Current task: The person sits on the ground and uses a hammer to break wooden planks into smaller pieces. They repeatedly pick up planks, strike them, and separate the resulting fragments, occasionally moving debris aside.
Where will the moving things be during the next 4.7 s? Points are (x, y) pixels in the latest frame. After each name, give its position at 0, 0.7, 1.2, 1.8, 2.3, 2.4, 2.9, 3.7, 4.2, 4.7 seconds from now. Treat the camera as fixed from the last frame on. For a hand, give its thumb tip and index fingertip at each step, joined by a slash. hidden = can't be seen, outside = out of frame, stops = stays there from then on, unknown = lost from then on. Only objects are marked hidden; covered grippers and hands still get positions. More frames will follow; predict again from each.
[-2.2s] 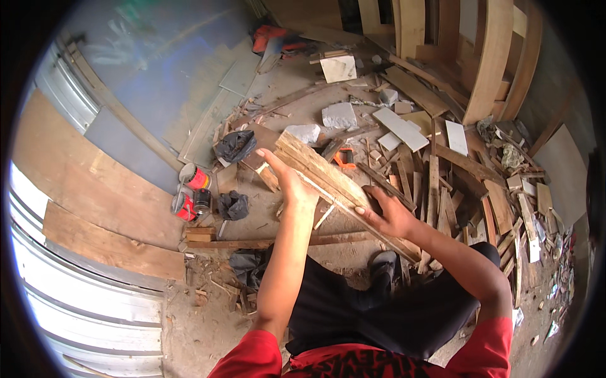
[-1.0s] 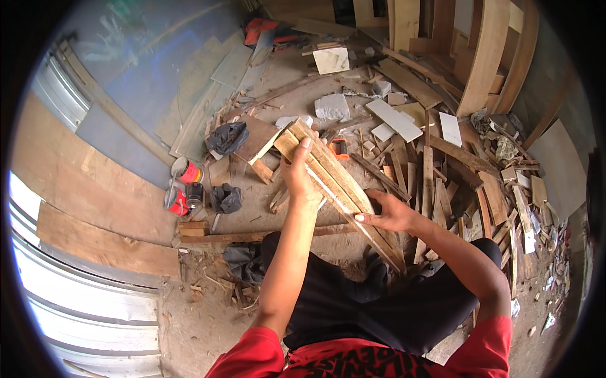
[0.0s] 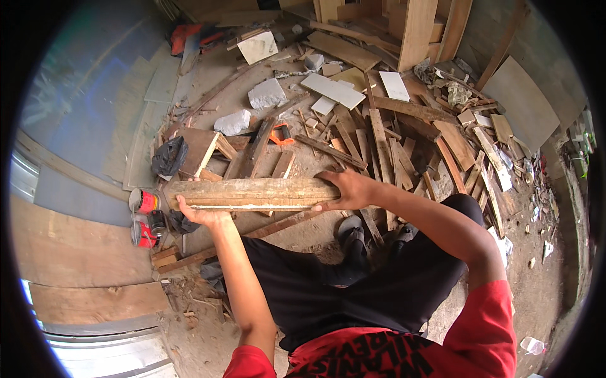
light wooden plank with white-streaked edge: (251, 201) (286, 224) (219, 244) (220, 261) (231, 249) (233, 248) (241, 239) (244, 239) (236, 212) (248, 172)
weathered tan wooden plank: (256, 187) (310, 181) (350, 165) (356, 172) stops
wide reddish-brown plank: (282, 167) (282, 167) (282, 167) (282, 167) (285, 183) (284, 178) (293, 133) (287, 152) (233, 167) (268, 147)
left hand: (177, 198)/(187, 181) (230, 224)/(246, 214) (171, 264)/(186, 246) (165, 288)/(172, 272) (175, 273)/(184, 250) (177, 269)/(187, 245) (190, 256)/(204, 233) (195, 248)/(219, 220) (213, 194)/(224, 182) (241, 167)/(245, 150)
right hand: (319, 211)/(321, 176) (344, 193)/(356, 174) (335, 185)/(340, 170) (280, 187)/(273, 180) (295, 195)/(288, 184) (297, 192)/(294, 176) (316, 124)/(299, 138) (311, 138)/(304, 150) (285, 169)/(286, 137) (329, 155)/(325, 113)

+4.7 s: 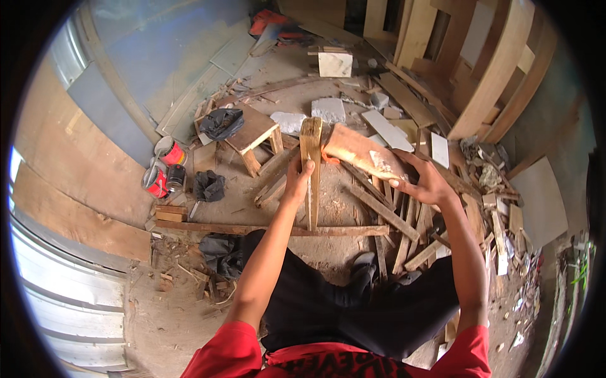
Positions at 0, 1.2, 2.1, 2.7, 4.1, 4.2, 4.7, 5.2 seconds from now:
light wooden plank with white-streaked edge: (311, 170) (333, 172) (326, 204) (326, 205) (323, 173) (322, 174) (318, 179) (323, 184)
wide reddish-brown plank: (371, 158) (380, 174) (406, 192) (413, 197) (415, 249) stops
long brown wooden slat: (414, 188) (414, 188) (414, 188) (414, 188) (414, 188) (414, 188) (416, 190) (430, 185)
left hand: (312, 162)/(313, 150) (356, 186)/(342, 154) (377, 204)/(366, 167) (384, 215)/(369, 173) (312, 143)/(310, 136) (306, 142)/(307, 138) (297, 148)/(299, 141) (304, 145)/(308, 144)
right hand: (394, 186)/(399, 151) (404, 201)/(407, 160) (424, 215)/(420, 173) (425, 216)/(421, 174) (402, 221)/(412, 219) (401, 220)/(411, 218) (395, 215)/(411, 212) (423, 203)/(434, 201)

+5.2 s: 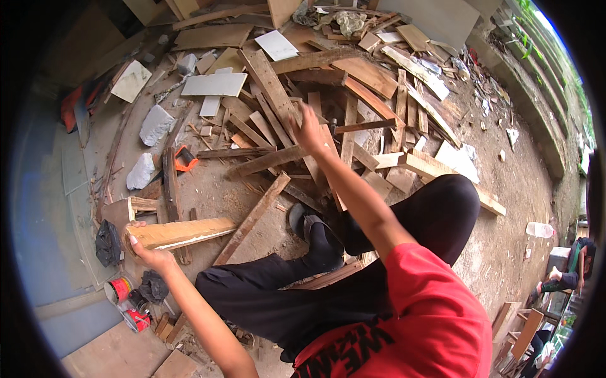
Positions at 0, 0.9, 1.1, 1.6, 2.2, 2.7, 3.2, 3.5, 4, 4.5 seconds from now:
light wooden plank with white-streaked edge: (180, 233) (191, 233) (195, 231) (194, 238) (193, 239) (189, 250) (174, 251) (170, 250) stops
wide reddish-brown plank: (331, 161) (331, 161) (331, 161) (331, 161) (331, 161) (323, 163) (322, 104) (350, 124) stops
long brown wooden slat: (277, 99) (289, 126) (289, 126) (289, 126) (289, 126) (289, 126) (289, 126) (289, 126) (288, 114) (299, 97)
pale narrow wooden slat: (348, 134) (348, 134) (348, 134) (348, 134) (328, 86) (224, 117) stops
dark narrow wooden stick: (365, 126) (365, 126) (365, 126) (365, 126) (356, 81) (336, 127) (336, 127) (336, 127) (336, 127) hidden
left hand: (132, 237)/(135, 225) (145, 231)/(146, 218) (153, 227)/(151, 216) (160, 238)/(156, 226) (166, 238)/(158, 225) (177, 246)/(164, 231) (153, 251)/(144, 236) (143, 252)/(137, 239) (139, 247)/(133, 233) (142, 241)/(136, 230)
right hand: (291, 118)/(300, 105) (356, 165)/(365, 157) (362, 165)/(365, 158) (358, 165)/(362, 161) (366, 96)/(360, 74) (324, 193)/(342, 166) (333, 139)/(342, 125) (302, 147)/(313, 120) (321, 161)/(333, 151) (298, 155)/(297, 124)

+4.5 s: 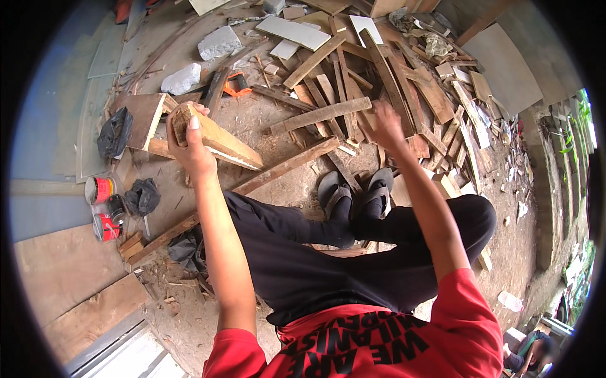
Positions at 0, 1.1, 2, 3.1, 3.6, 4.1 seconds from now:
light wooden plank with white-streaked edge: (218, 140) (200, 146) (166, 213) (170, 214) (162, 208) (225, 185)
very long brown wooden beam: (246, 187) (246, 187) (255, 166) (269, 190) (250, 203) (250, 203)
left hand: (194, 119)/(191, 107) (173, 123)/(180, 117) (160, 202)/(136, 192) (168, 208)/(139, 192) (141, 213)/(126, 191) (172, 220)/(172, 195)
right hand: (361, 129)/(372, 103) (309, 149)/(306, 121) (290, 149)/(289, 142) (304, 179)/(298, 164) (267, 160)/(269, 134) (295, 127)/(307, 133)

